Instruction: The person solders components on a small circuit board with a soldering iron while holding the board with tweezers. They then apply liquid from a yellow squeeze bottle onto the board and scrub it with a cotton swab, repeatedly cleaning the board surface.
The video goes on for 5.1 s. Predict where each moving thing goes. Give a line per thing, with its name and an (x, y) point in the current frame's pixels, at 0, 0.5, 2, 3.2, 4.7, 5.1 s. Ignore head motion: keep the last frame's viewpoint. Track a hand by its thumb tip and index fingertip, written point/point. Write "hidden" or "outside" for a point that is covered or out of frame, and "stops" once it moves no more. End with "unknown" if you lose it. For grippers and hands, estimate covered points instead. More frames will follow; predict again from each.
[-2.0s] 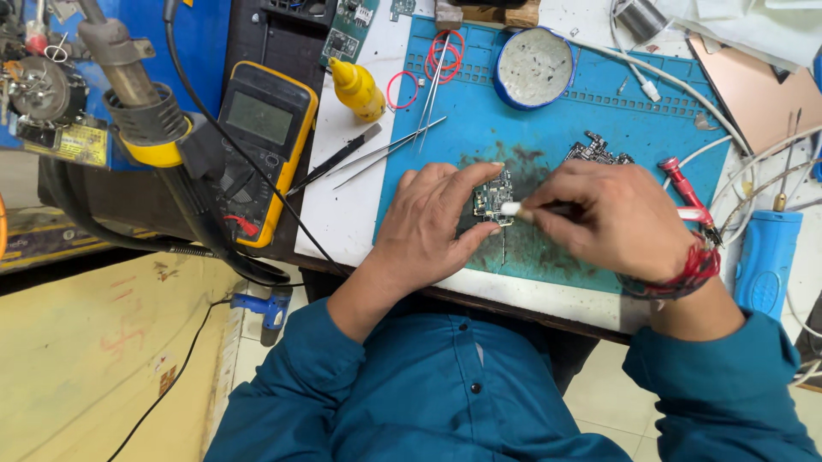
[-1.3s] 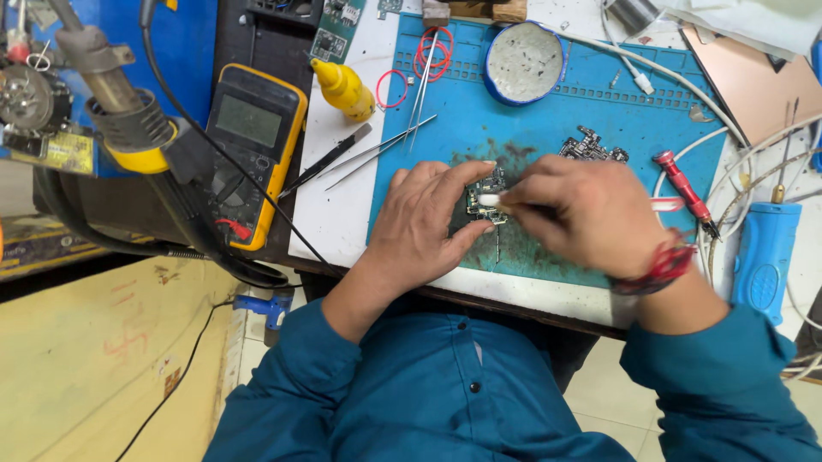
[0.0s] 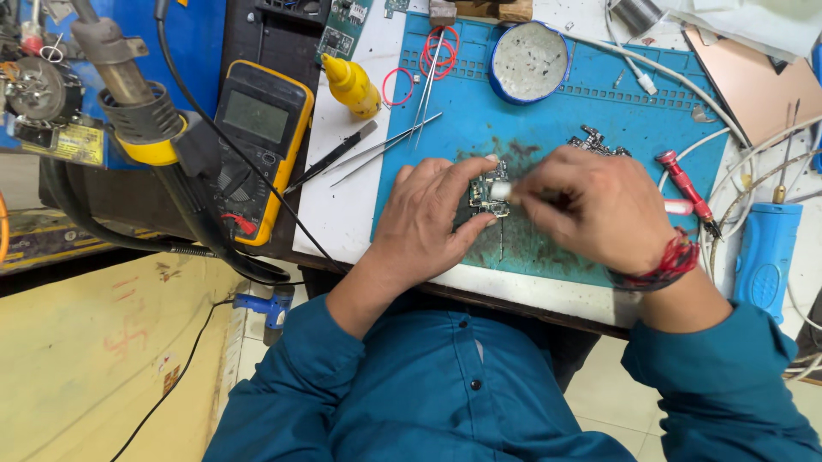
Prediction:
right hand: (521, 207)/(519, 196) (525, 213)/(520, 203) (521, 210)/(532, 202) (513, 210)/(523, 201) (524, 214)/(533, 205) (524, 214)/(535, 206)

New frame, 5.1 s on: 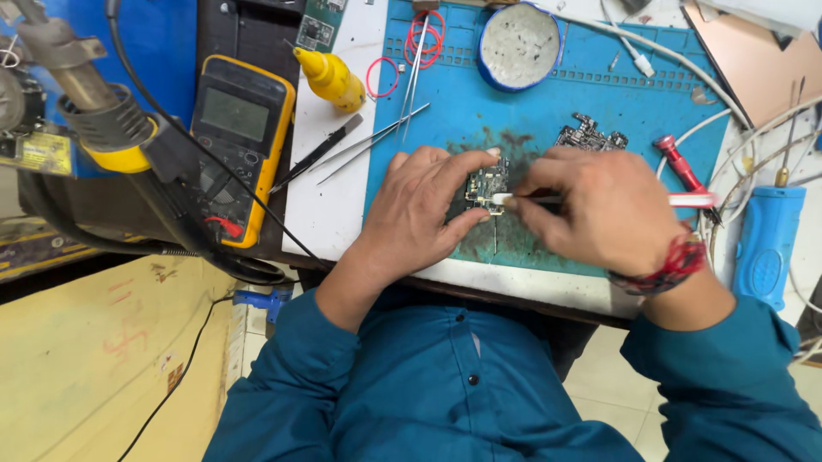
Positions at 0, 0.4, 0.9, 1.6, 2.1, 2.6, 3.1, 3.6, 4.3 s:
white and red cleaning brush: (545, 200) (537, 194) (541, 193) (550, 188) (551, 196) (549, 180) (550, 182) (550, 180) (541, 172)
right hand: (518, 204)/(530, 195) (513, 203)/(524, 193) (520, 204)/(529, 194) (519, 201)/(528, 191) (520, 204)/(527, 192) (521, 187)/(534, 181) (523, 189)/(534, 180) (518, 188)/(531, 180) (511, 185)/(527, 178)

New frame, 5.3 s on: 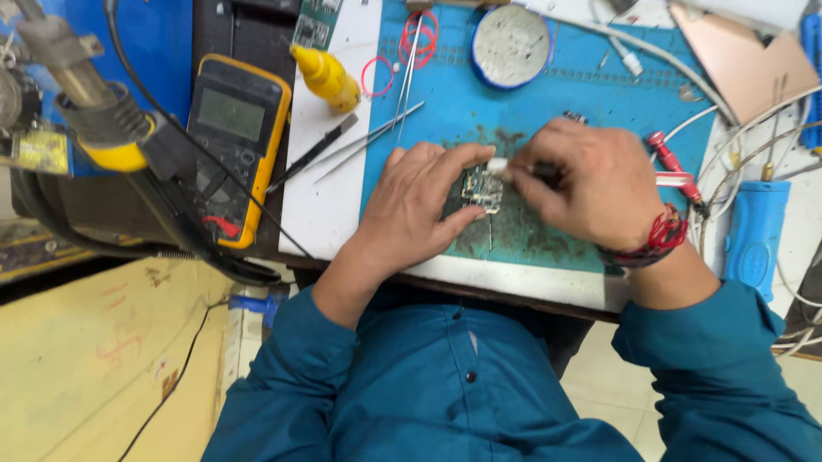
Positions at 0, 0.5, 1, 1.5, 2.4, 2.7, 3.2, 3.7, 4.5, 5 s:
white and red cleaning brush: (539, 169) (546, 170) (543, 182) (575, 130) (467, 47) (463, 52) (458, 46) (449, 56) (537, 191) (536, 188)
right hand: (512, 179)/(522, 172) (515, 178)/(527, 170) (515, 182)/(526, 175) (539, 118)/(551, 110) (463, 55)/(482, 41) (460, 59)/(477, 46) (455, 54)/(473, 43) (445, 66)/(461, 50) (513, 196)/(514, 182) (505, 197)/(508, 184)

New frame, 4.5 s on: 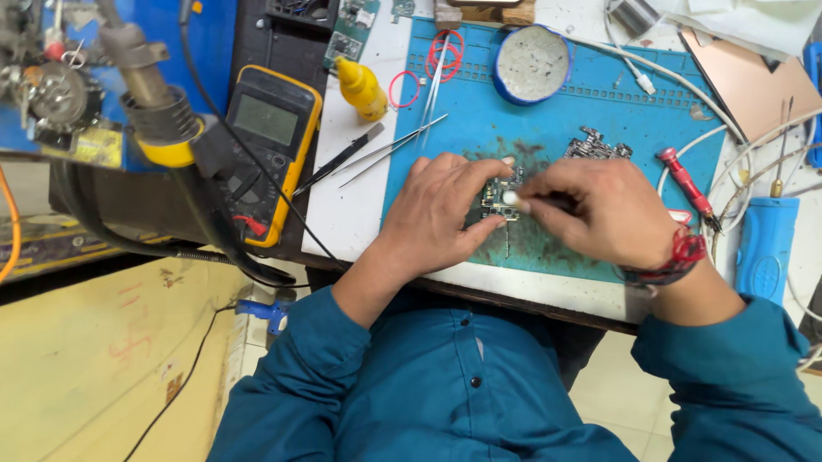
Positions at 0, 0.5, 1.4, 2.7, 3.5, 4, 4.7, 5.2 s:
white and red cleaning brush: (551, 203) (550, 200) (555, 186) (583, 146) (551, 120) (546, 214) (499, 7) (568, 129)
right hand: (528, 207)/(528, 194) (519, 208)/(522, 195) (526, 200)/(528, 190) (548, 148)/(552, 121) (530, 113)/(531, 95) (531, 211)/(526, 201) (512, 21)/(515, 4) (539, 122)/(542, 111)

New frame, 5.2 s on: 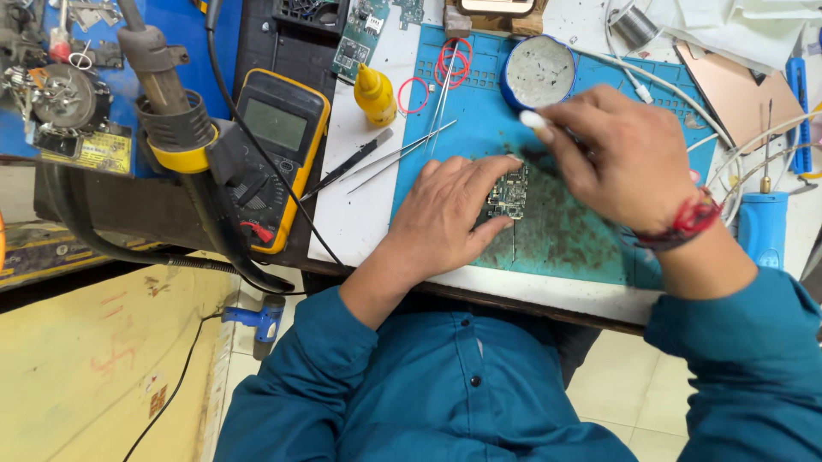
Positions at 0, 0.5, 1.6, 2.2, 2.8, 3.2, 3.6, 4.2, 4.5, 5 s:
white and red cleaning brush: (569, 136) (499, 56) (561, 190) (549, 207) (555, 203) (556, 202) (562, 194) (565, 175) (561, 177) (558, 178)
yellow squeeze bottle: (374, 96) (374, 96) (374, 96) (374, 96) (374, 96) (374, 96) (374, 96) (374, 96) (374, 96) (449, 151)
left hand: (508, 225)/(516, 161) (502, 224)/(507, 166) (501, 225)/(506, 164) (500, 226)/(505, 164) (501, 227)/(504, 169) (502, 226)/(504, 170) (498, 224)/(503, 166) (467, 188)/(449, 151) (389, 98)/(321, 42) (429, 174)/(440, 110)
right hand: (541, 129)/(544, 118) (506, 66)/(520, 52) (535, 202)/(537, 190) (521, 212)/(527, 202) (522, 210)/(529, 198) (521, 209)/(528, 197) (535, 197)/(542, 188) (537, 171)/(549, 165) (530, 175)/(544, 166) (531, 179)/(543, 168)

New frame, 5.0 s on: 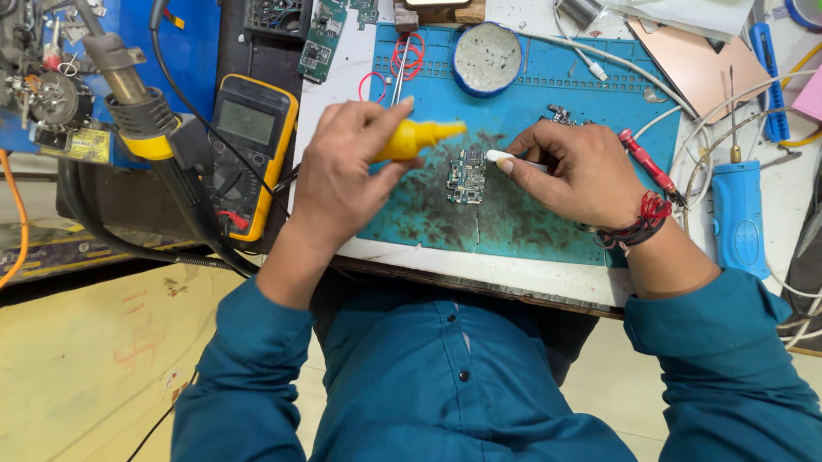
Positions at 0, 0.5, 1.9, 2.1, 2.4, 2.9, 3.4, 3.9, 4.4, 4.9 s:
white and red cleaning brush: (534, 166) (535, 167) (536, 167) (534, 168) (535, 167) (534, 167) (534, 168) (530, 177) (520, 196) (519, 190)
yellow squeeze bottle: (406, 139) (416, 160) (425, 150) (423, 157) (374, 123) (315, 88) (320, 82) stops
left hand: (404, 167)/(405, 103) (403, 169)/(423, 136) (415, 157)/(431, 127) (404, 162)/(428, 132) (389, 144)/(377, 90) (345, 101)/(307, 60) (340, 100)/(311, 63) (443, 203)/(405, 142) (476, 215)/(468, 132) (479, 215)/(472, 142)
right hand: (507, 168)/(520, 157) (507, 170)/(519, 156) (507, 171)/(519, 157) (507, 169)/(519, 157) (507, 169)/(519, 155) (506, 170)/(518, 156) (507, 171)/(520, 159) (506, 180)/(512, 170) (499, 199)/(497, 189) (499, 198)/(498, 189)

